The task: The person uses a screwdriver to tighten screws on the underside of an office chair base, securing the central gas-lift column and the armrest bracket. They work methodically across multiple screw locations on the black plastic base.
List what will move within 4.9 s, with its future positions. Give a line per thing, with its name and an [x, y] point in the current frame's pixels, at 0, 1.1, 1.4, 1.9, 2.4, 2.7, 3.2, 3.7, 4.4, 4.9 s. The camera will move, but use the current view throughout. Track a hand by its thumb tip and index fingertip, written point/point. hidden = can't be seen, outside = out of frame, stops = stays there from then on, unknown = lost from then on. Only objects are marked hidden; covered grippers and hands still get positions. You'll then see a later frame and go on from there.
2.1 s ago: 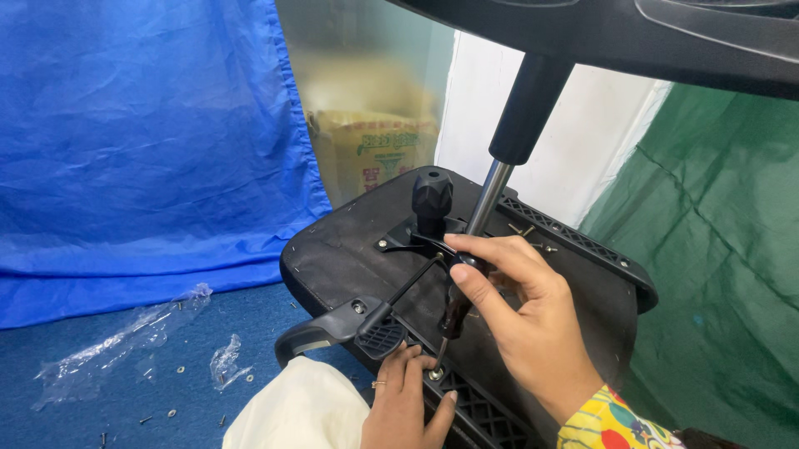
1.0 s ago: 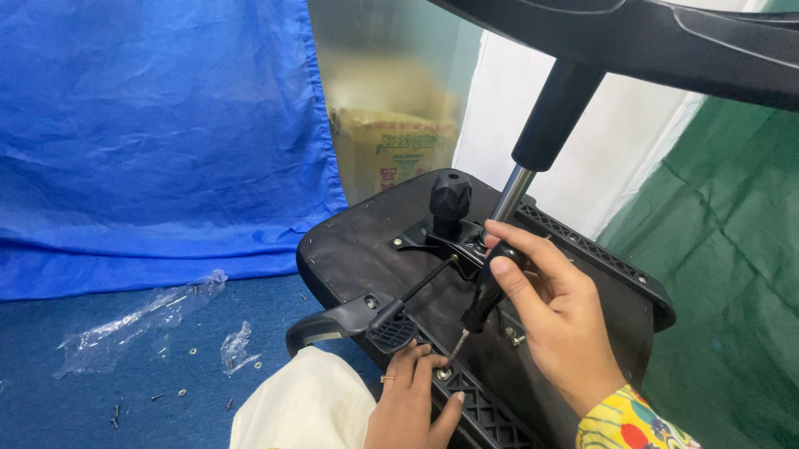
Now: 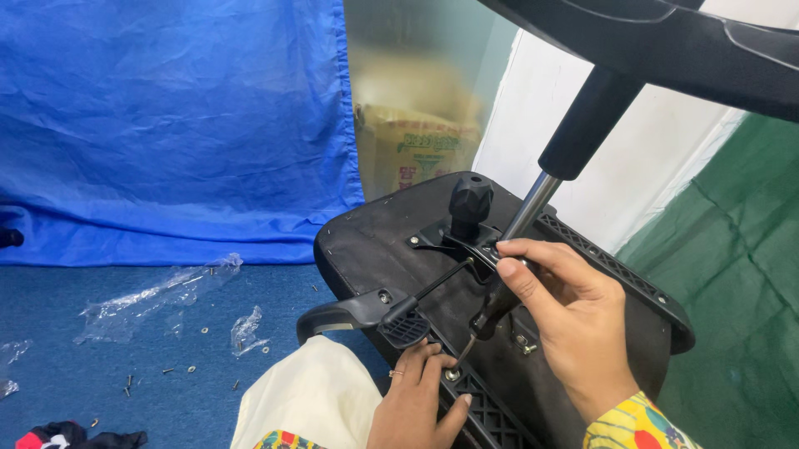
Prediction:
right hand: [506, 268]/[502, 248] [513, 265]/[506, 245] [541, 263]/[518, 242] [529, 267]/[511, 242] [514, 278]/[505, 247] [508, 276]/[497, 247] [513, 262]/[502, 228] [507, 265]/[496, 233] [497, 273]/[490, 247] [494, 267]/[486, 241]

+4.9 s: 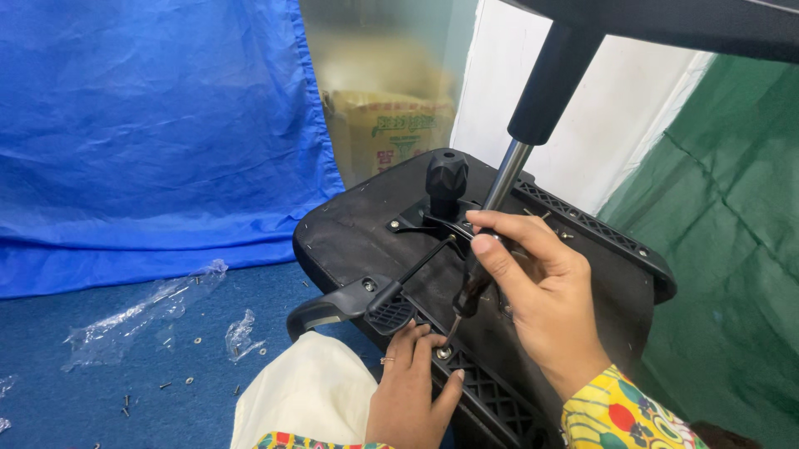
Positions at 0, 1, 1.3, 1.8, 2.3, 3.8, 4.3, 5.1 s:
black-handled screwdriver: [471, 293] [477, 288] [478, 291] [488, 288] [483, 291] [486, 283] [569, 321] [639, 351]
silver screw: [443, 353] [445, 351] [444, 355] [444, 355] [445, 353] [449, 346] [444, 322] [444, 322]
left hand: [459, 376]/[441, 338] [460, 374]/[441, 340] [458, 378]/[439, 343] [458, 378]/[438, 344] [460, 378]/[439, 341] [454, 356]/[440, 376] [446, 345]/[433, 365] [440, 326]/[420, 346]
right hand: [479, 241]/[469, 215] [503, 244]/[488, 201] [476, 246]/[477, 221] [492, 233]/[494, 215] [478, 245]/[483, 224] [491, 258]/[497, 196] [630, 294]/[623, 311] [722, 361]/[710, 372]

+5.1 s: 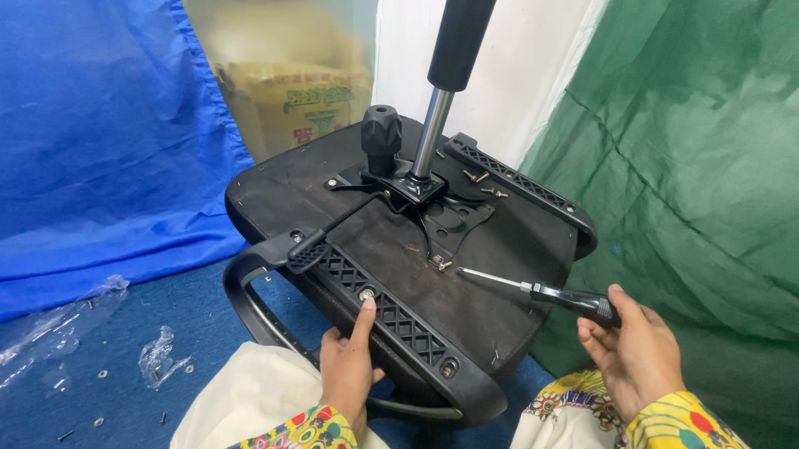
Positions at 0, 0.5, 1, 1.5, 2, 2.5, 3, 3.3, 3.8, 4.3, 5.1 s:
black-handled screwdriver: [552, 294] [557, 275] [520, 198] [530, 238] [527, 193] [495, 174] [495, 177] [518, 225] [472, 304] [451, 324] [508, 283]
silver screw: [501, 193] [501, 193] [501, 193] [501, 193] [501, 193] [485, 191] [486, 194] [483, 246] [451, 355] [450, 359] [450, 366]
left hand: [370, 305]/[354, 328] [386, 317]/[358, 332] [401, 332]/[367, 343] [401, 327]/[363, 345] [403, 333]/[362, 332] [404, 337]/[369, 326] [401, 337]/[365, 330] [404, 330]/[361, 328] [419, 340]/[384, 345] [422, 340]/[386, 351] [458, 383]/[444, 354]
right hand: [616, 290]/[608, 301] [596, 291]/[577, 296] [536, 198]/[528, 199] [559, 244]/[544, 243] [511, 212]/[522, 214] [490, 199]/[493, 191] [489, 197]/[500, 190] [502, 244]/[497, 245] [462, 341]/[467, 338] [444, 364]/[459, 363] [532, 328]/[527, 294]

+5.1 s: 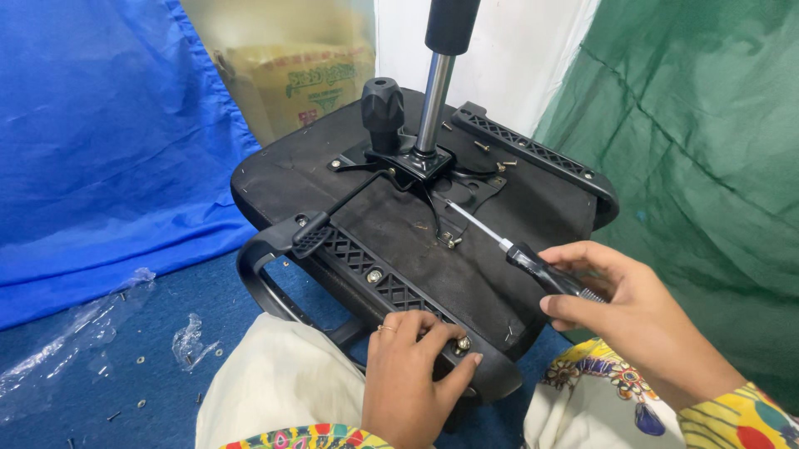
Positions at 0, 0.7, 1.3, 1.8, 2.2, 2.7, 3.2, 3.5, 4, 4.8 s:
black-handled screwdriver: [524, 259] [621, 210] [591, 278] [566, 288] [564, 287] [563, 287] [500, 280] [505, 275] [504, 276] [508, 288]
left hand: [475, 362]/[460, 334] [472, 359]/[456, 334] [473, 360]/[455, 333] [473, 360]/[454, 334] [474, 361]/[454, 335] [475, 360]/[456, 333] [474, 361]/[455, 335] [475, 362]/[456, 334] [473, 362]/[456, 334] [456, 366]/[453, 343]
right hand: [551, 306]/[545, 270] [648, 237]/[738, 163] [606, 275]/[635, 219] [570, 291]/[593, 235] [568, 294]/[591, 242] [564, 295]/[583, 238] [507, 290]/[490, 198] [533, 244]/[505, 193] [527, 268]/[511, 195] [541, 278]/[524, 202]

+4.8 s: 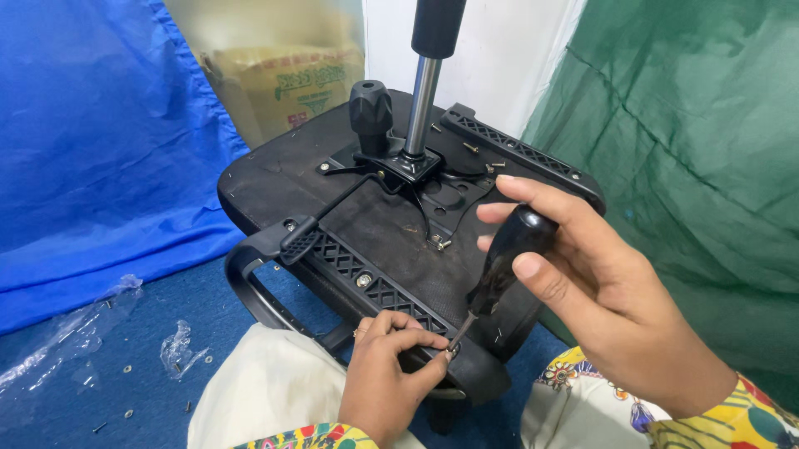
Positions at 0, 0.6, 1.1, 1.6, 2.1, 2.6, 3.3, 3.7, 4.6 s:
black-handled screwdriver: [493, 281] [497, 274] [493, 278] [490, 275] [489, 274] [495, 274] [495, 264] [488, 269] [487, 276]
left hand: [446, 361]/[443, 338] [461, 374]/[446, 336] [457, 360]/[434, 323] [432, 341]/[393, 341] [424, 326]/[395, 337] stops
right hand: [525, 270]/[508, 195] [507, 241]/[497, 180] [498, 244]/[487, 187] [492, 247]/[487, 180] [493, 237]/[490, 184] [501, 235]/[497, 180] [531, 224]/[517, 155] [511, 235]/[494, 173] [492, 243]/[484, 189]

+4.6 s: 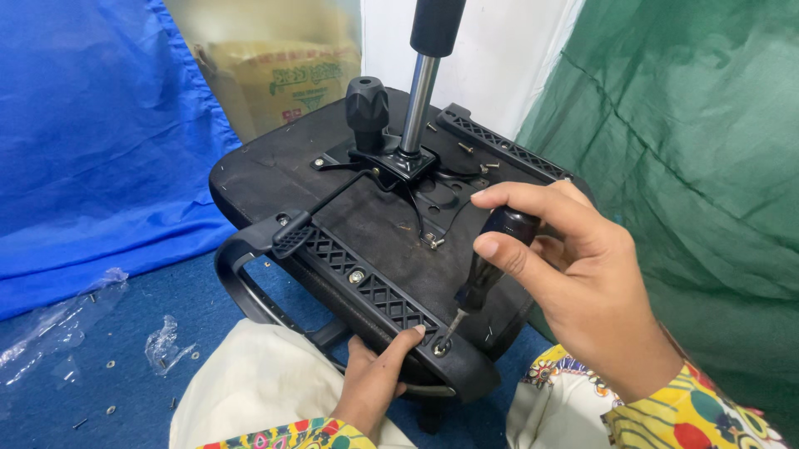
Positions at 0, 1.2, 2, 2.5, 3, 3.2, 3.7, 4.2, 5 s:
left hand: [419, 324]/[385, 337] [418, 324]/[383, 333] [419, 325]/[376, 332] [417, 323]/[378, 331] [418, 322]/[378, 331] [420, 322]/[379, 332] [421, 323]/[379, 331] [420, 323]/[378, 332] [393, 293]/[355, 310]
right hand: [488, 245]/[481, 192] [522, 239]/[515, 181] [521, 237]/[513, 196] [515, 246]/[507, 202] [507, 249]/[496, 200] [517, 231]/[500, 188] [512, 235]/[500, 184] [504, 237]/[501, 189] [503, 252]/[491, 190]

